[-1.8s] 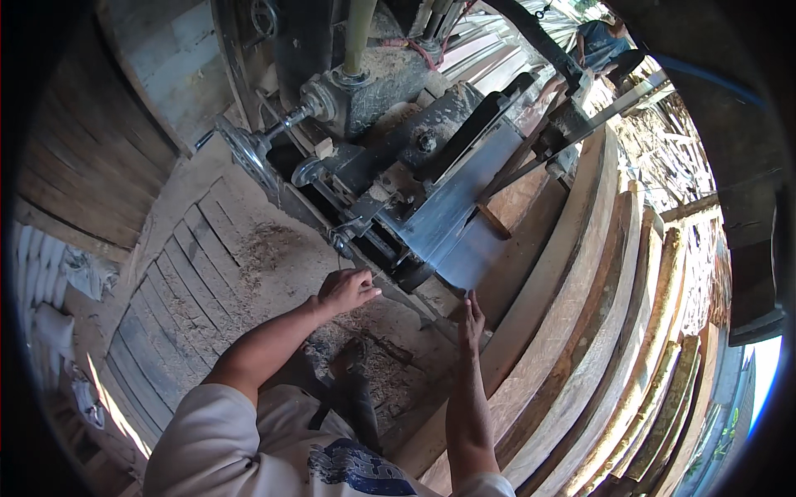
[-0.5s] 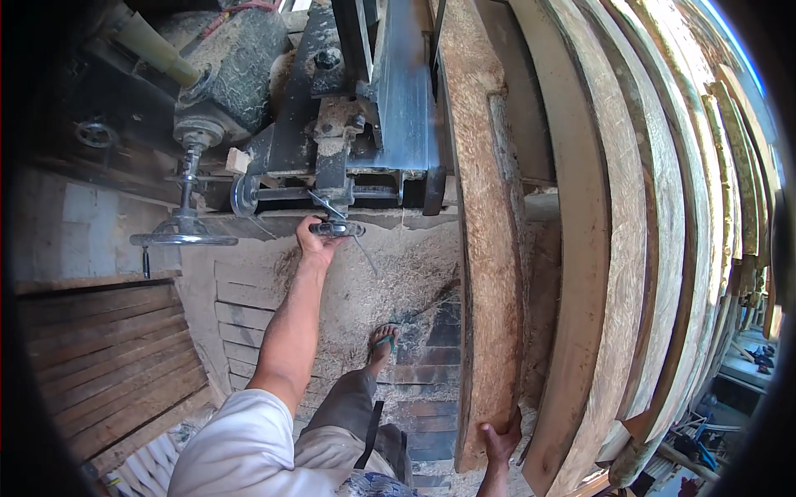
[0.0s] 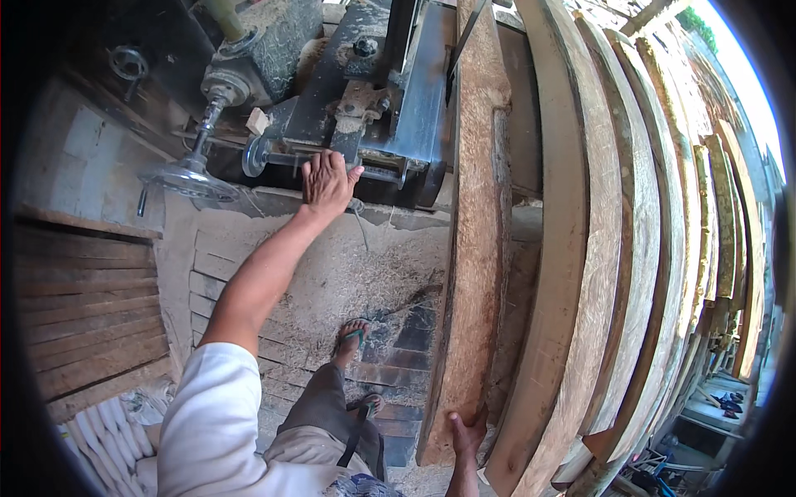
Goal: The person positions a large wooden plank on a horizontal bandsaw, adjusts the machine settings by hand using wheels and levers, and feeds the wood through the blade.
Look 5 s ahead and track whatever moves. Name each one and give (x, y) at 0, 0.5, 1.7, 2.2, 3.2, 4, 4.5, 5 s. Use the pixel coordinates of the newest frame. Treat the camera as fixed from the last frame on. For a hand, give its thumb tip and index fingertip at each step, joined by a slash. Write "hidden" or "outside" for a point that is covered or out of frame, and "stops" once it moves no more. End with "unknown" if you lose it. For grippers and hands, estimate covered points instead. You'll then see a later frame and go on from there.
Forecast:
reddish-brown wooden plank: (478, 224) (469, 290) outside outside (373, 363) (440, 93) (443, 3) (466, 74)
left hand: (363, 168)/(339, 162) (408, 413)/(399, 393) outside outside (367, 477)/(362, 462) (399, 197)/(381, 198) (368, 199)/(353, 194) (333, 194)/(332, 202)
right hand: (449, 414)/(486, 401) (435, 396)/(450, 374) outside outside (404, 414)/(423, 386) (449, 205)/(456, 202) (409, 290)/(398, 288) (479, 337)/(466, 334)

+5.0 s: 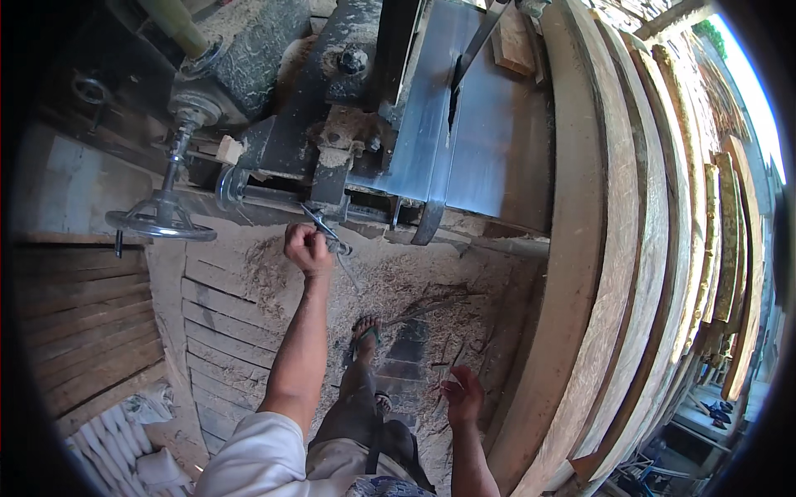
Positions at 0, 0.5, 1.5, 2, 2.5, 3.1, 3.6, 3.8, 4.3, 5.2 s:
reddish-brown wooden plank: (471, 95) (488, 208) (504, 243) (497, 215) (490, 209) (440, 389) (389, 490) outside outside (370, 479)
small metal fence handwheel: (330, 242) (332, 247) (356, 237) (355, 242) (351, 252) stops
saw fence with locking lever: (348, 133) (354, 137) (385, 125) (378, 127) (370, 130) (380, 146) stops
left hand: (315, 228)/(315, 235) (338, 238)/(328, 241) (345, 212)/(350, 218) (340, 228)/(340, 231) (366, 212)/(349, 191) (405, 490)/(409, 470) outside outside outside outside
right hand: (468, 375)/(456, 369) (497, 356)/(487, 348) (460, 357)/(511, 333) (453, 362)/(504, 336) (446, 351)/(499, 322) (402, 482)/(413, 449) outside/(388, 496) outside outside outside/(368, 476)

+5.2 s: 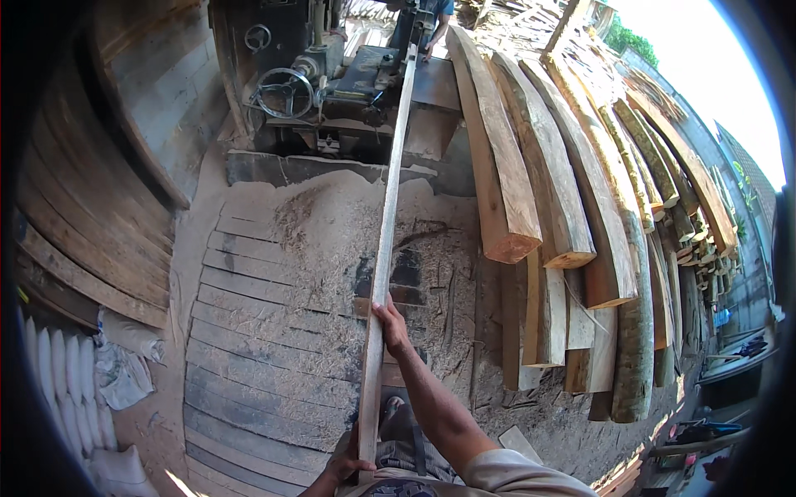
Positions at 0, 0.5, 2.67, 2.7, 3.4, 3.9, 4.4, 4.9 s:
reddish-brown wooden plank: (387, 236) (395, 160) hidden hidden hidden hidden hidden hidden
large squared timber beam: (494, 143) (494, 143) (494, 143) (494, 143) (477, 115) (471, 78) (471, 78) (483, 141)
small metal fence handwheel: (377, 117) (377, 117) (377, 117) (377, 117) (377, 117) (377, 117) (367, 131) (369, 115)
left hand: (373, 465)/(373, 457) (382, 347)/(380, 341) (386, 197)/(381, 201) (385, 199)/(379, 203) (378, 133)/(370, 134) (378, 102)/(374, 108) (371, 130)/(357, 135) (400, 173)/(380, 163)
right hand: (375, 305)/(383, 295) (387, 205)/(391, 200) (411, 211)/(407, 218) (415, 218)/(412, 225) (498, 180)/(506, 178) (509, 183)/(520, 181) (507, 173)/(518, 172) (542, 227)/(531, 237)

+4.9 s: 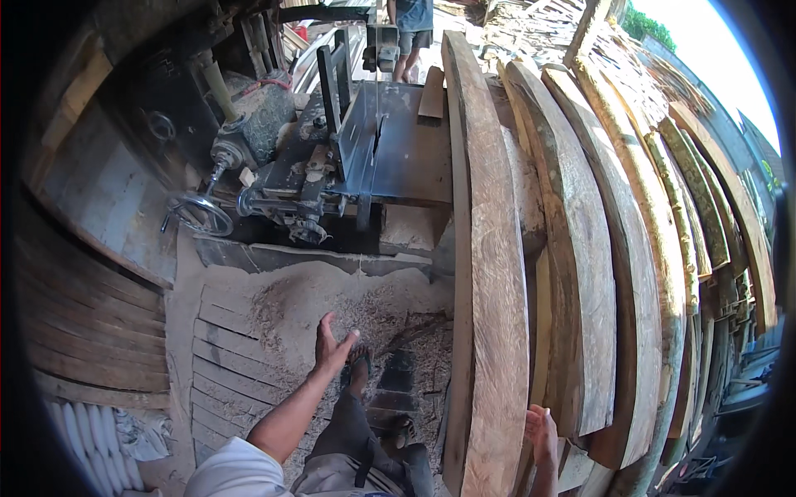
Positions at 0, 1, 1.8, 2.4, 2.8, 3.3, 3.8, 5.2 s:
large squared timber beam: (489, 248) (427, 282) (430, 320) (345, 356) (403, 452) outside outside outside
left hand: (355, 334)/(331, 313) (397, 481)/(379, 435) (386, 488)/(398, 467) outside/(314, 492) outside outside outside outside
right hand: (547, 410)/(532, 408) (441, 431)/(424, 429) (455, 464)/(437, 449) outside/(371, 479) outside outside outside outside

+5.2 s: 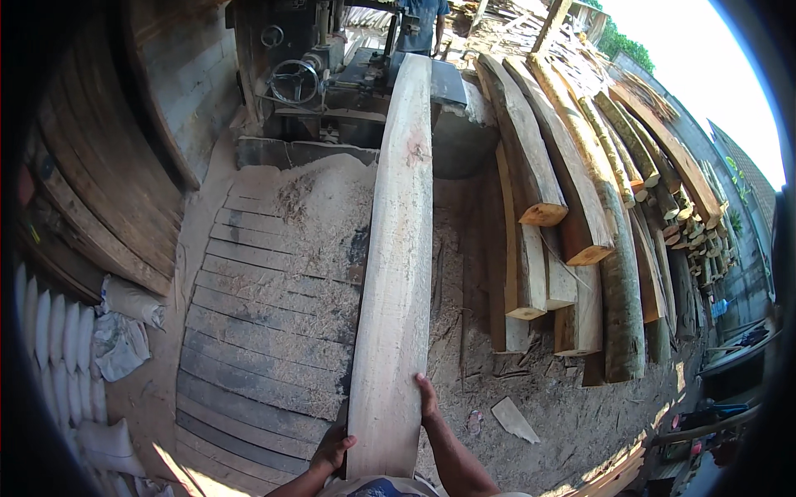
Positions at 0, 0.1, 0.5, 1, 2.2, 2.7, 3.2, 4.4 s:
large squared timber beam: (398, 255) (398, 247) (398, 217) (401, 179) (410, 88) (413, 71) (411, 58) (421, 48)
left hand: (352, 441)/(359, 425) (353, 435)/(361, 420) (353, 408)/(361, 396) (358, 365)/(367, 357) (381, 197)/(385, 210) (391, 155)/(392, 168) (400, 118)/(400, 133) (379, 129)/(363, 136)
right hand: (419, 377)/(404, 375) (420, 371)/(405, 371) (420, 345)/(408, 347) (422, 301)/(408, 309) (431, 168)/(419, 183) (433, 128)/(421, 143) (426, 128)/(429, 133) (436, 83)/(435, 89)

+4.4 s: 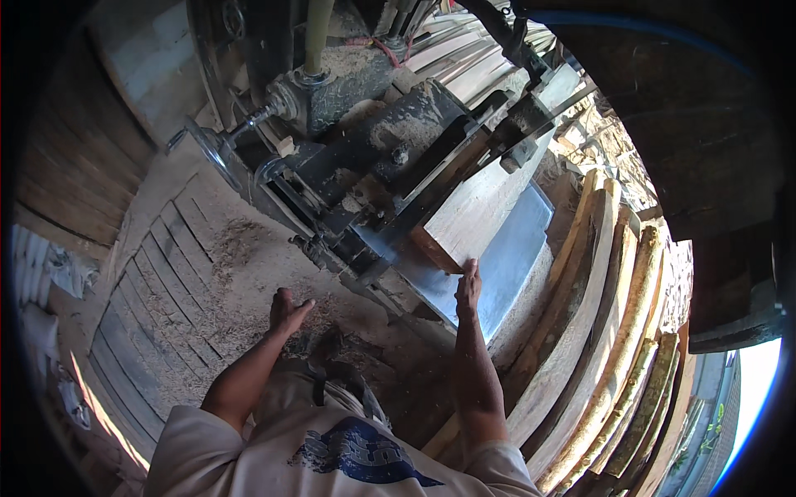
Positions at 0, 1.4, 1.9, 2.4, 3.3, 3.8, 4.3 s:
large squared timber beam: (491, 193) (465, 194) (389, 333) (413, 350) (411, 330) stops
small metal fence handwheel: (311, 252) (311, 252) (311, 252) (311, 252) (293, 246) stops
saw fence with locking lever: (367, 199) (367, 199) (367, 199) (367, 199) (348, 187) (358, 191) (360, 192)
left hand: (311, 303)/(288, 293) (337, 314)/(337, 298) (312, 412)/(317, 384) (274, 258)/(294, 273) (304, 246)/(296, 242) (287, 227)/(295, 231) (287, 226)/(293, 233)
right hand: (472, 262)/(466, 260) (335, 450)/(340, 445) (348, 486)/(355, 472) outside (321, 265)/(325, 258) (290, 250)/(300, 262) (290, 244)/(300, 258)

